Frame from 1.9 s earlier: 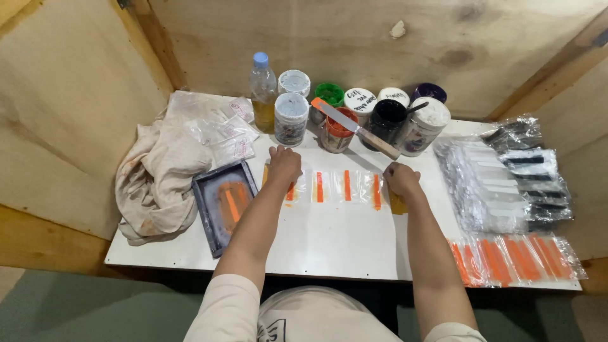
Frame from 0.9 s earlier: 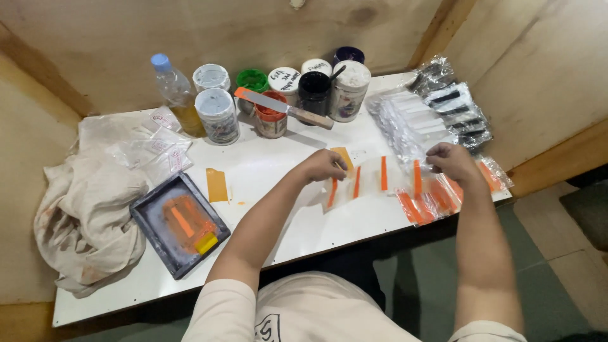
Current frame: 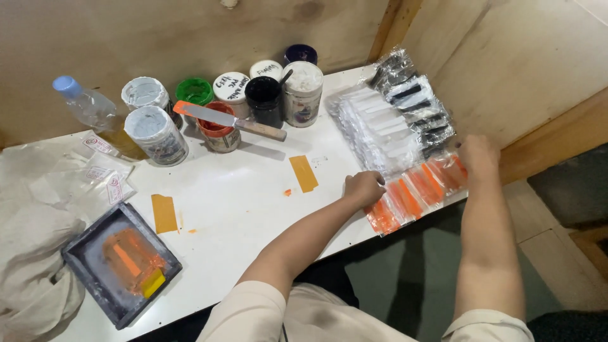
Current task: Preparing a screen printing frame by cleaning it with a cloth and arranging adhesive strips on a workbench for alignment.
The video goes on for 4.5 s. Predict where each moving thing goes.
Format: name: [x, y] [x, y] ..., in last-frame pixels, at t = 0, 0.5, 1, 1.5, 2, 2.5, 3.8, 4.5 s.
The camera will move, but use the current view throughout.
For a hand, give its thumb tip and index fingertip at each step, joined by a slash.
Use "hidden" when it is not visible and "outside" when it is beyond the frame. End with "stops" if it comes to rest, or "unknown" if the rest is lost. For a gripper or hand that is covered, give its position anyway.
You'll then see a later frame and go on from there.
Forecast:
stained beige cloth: [33, 266] [33, 266] [33, 266] [33, 266] [44, 246] [29, 253] [172, 310] [252, 266]
screen printing frame with orange ink and yellow squeegee: [122, 264] [122, 264] [122, 264] [122, 264] [125, 265] [109, 273] outside outside
left hand: [380, 185]/[384, 186] [378, 187]/[371, 195] [324, 198]/[322, 188] [169, 218]/[163, 209] [22, 283]/outside outside outside/[107, 339] [265, 298]/[268, 285]
right hand: [468, 148]/[465, 153] [467, 156]/[446, 147] [368, 146]/[365, 137] [212, 209]/[209, 200] [130, 243]/[120, 235] [92, 252]/[81, 232] [278, 228]/[274, 228] [292, 202]/[293, 187]

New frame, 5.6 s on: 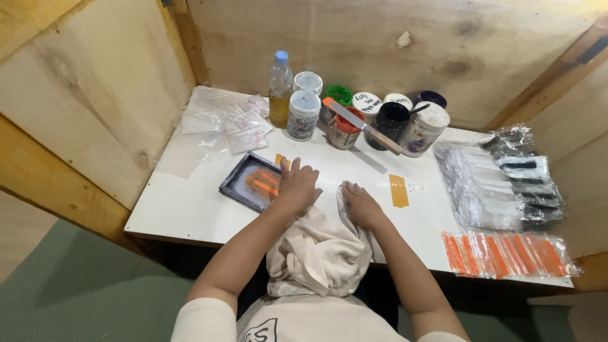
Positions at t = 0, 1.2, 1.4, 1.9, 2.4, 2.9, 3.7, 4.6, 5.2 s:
stained beige cloth: [319, 249] [316, 252] [319, 255] [311, 251] [308, 241] [310, 244] [315, 229] [367, 249] [358, 246]
screen printing frame with orange ink and yellow squeegee: [260, 184] [226, 190] stops
left hand: [319, 190]/[315, 176] [329, 231]/[315, 223] [322, 241]/[315, 238] [307, 249]/[307, 235] [308, 219]/[304, 220] [311, 222]/[307, 227] [313, 206]/[312, 210] [370, 226]/[365, 230] [357, 226]/[351, 230]
right hand: [349, 204]/[342, 189] [319, 189]/[315, 176] [305, 208]/[294, 191] [293, 205]/[280, 196] [303, 166]/[291, 154] [287, 199]/[268, 192] [305, 161]/[310, 148] [406, 204]/[419, 196] [363, 216]/[359, 196]

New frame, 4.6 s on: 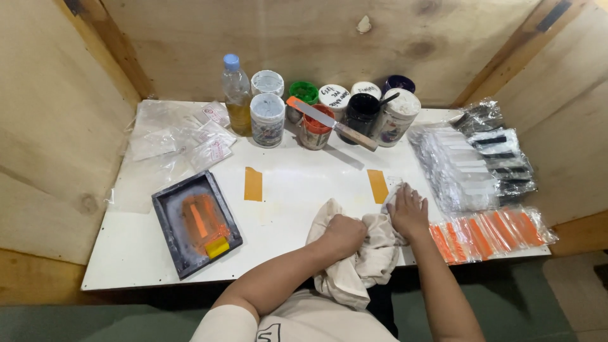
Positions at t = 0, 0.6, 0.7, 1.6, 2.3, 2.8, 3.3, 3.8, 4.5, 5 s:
stained beige cloth: [356, 255] [347, 256] [347, 255] [321, 230] [329, 235] [305, 222] [291, 207] [291, 207] [298, 218] [302, 215]
left hand: [356, 232]/[351, 236] [343, 234]/[338, 239] [342, 235]/[337, 239] [307, 203]/[303, 207] [315, 216]/[318, 214] [325, 244]/[316, 206] [308, 197]/[292, 179] [306, 194]/[290, 178] [303, 215]/[304, 206] [238, 195]/[203, 176]
right hand: [388, 201]/[400, 189] [347, 224]/[341, 202] [354, 220]/[348, 200] [317, 165]/[321, 150] [342, 182]/[334, 180] [322, 195]/[322, 172] [318, 174]/[323, 173] [332, 169]/[332, 167] [321, 177]/[321, 179] [301, 181]/[301, 165]

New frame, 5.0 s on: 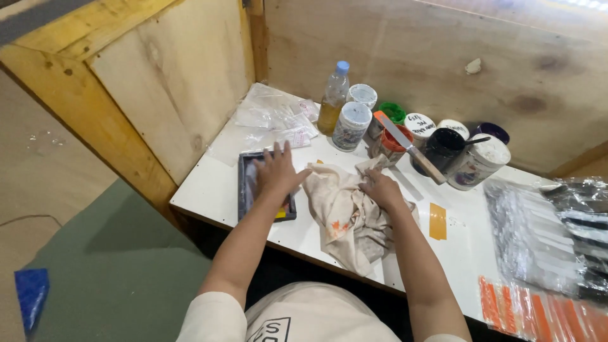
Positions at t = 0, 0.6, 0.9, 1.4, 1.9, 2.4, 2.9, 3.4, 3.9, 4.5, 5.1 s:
stained beige cloth: [351, 216] [353, 211] [341, 207] [348, 213] [352, 229] [351, 235] [345, 234] stops
screen printing frame with orange ink and yellow squeegee: [265, 186] [266, 186] [263, 185] [270, 164] [364, 173] [383, 186] [395, 200] [392, 202] [392, 201] stops
left hand: [310, 169]/[287, 144] [243, 178]/[233, 180] [245, 182]/[239, 182] [247, 159]/[242, 159] [344, 158]/[339, 150] [365, 167]/[361, 163] [377, 176]/[374, 171] [374, 179]/[374, 171] [375, 180]/[374, 171] [371, 176]/[369, 170] [373, 174]/[371, 169]
right hand: [363, 184]/[367, 171] [361, 181]/[362, 176] [345, 169]/[348, 158] [341, 179]/[345, 171] [407, 180]/[405, 169] [438, 192]/[416, 173] [451, 212]/[416, 186] [459, 221]/[428, 190] [472, 218]/[438, 192] [453, 212]/[404, 190] [454, 215]/[407, 196]

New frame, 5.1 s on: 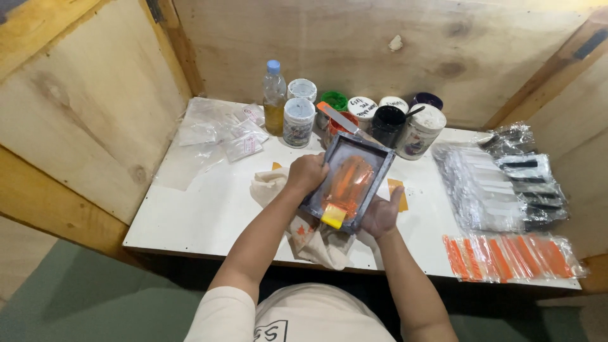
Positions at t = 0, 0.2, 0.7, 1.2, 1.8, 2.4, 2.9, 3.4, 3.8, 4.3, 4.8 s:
stained beige cloth: [312, 228] [310, 229] [308, 230] [310, 229] [311, 231] [307, 232] [309, 231] [307, 231] [308, 233] [309, 232] [325, 211]
screen printing frame with orange ink and yellow squeegee: [348, 182] [355, 192] [347, 192] [352, 189] [338, 178] [349, 185] [343, 182] [347, 186] [345, 187] [338, 184] [276, 165]
left hand: [326, 165]/[324, 160] [333, 173]/[331, 168] [326, 173]/[325, 167] [329, 172]/[328, 166] [315, 164]/[313, 162] [326, 177]/[324, 179] [324, 179]/[322, 177] [328, 179]/[327, 173] [326, 176]/[326, 169] [318, 171]/[318, 166] [253, 161]/[254, 156]
right hand: [406, 186]/[361, 178] [417, 184]/[374, 167] [415, 183]/[368, 166] [406, 180]/[363, 171] [404, 188]/[355, 184] [405, 190]/[362, 170] [413, 193]/[369, 167] [403, 197]/[357, 178] [405, 191]/[358, 177] [395, 193]/[349, 184] [402, 182]/[375, 184]

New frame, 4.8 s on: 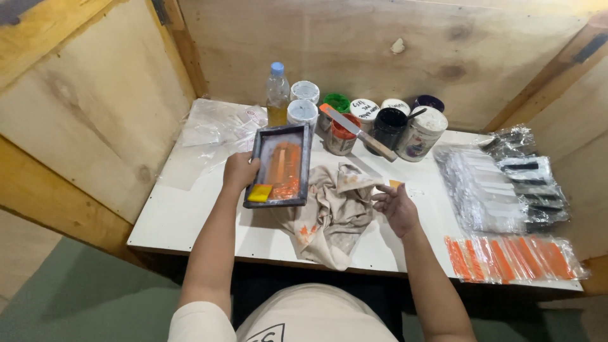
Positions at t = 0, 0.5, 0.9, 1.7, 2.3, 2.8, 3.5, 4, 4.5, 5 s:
stained beige cloth: [328, 211] [305, 212] [210, 207] [342, 211] [230, 190] [191, 194] [183, 196] stops
screen printing frame with orange ink and yellow squeegee: [279, 165] [263, 167] [263, 162] [300, 167] [319, 167] [307, 178] [319, 185] [318, 190] [302, 189] [328, 190]
left hand: [256, 161]/[257, 157] [241, 163]/[236, 157] [239, 155]/[238, 152] [277, 156]/[277, 159] [299, 155]/[295, 157] [290, 166]/[286, 167] [276, 147]/[265, 138] [302, 233]/[293, 189] [287, 225]/[279, 185] [312, 225]/[309, 185]
right hand: [404, 183]/[377, 184] [314, 245]/[319, 208] [237, 232]/[250, 205] [350, 238]/[359, 213] [261, 225]/[268, 201] [245, 229]/[246, 198] [262, 228]/[257, 192] [333, 203]/[344, 183] [320, 211]/[330, 184] [343, 212]/[351, 189]

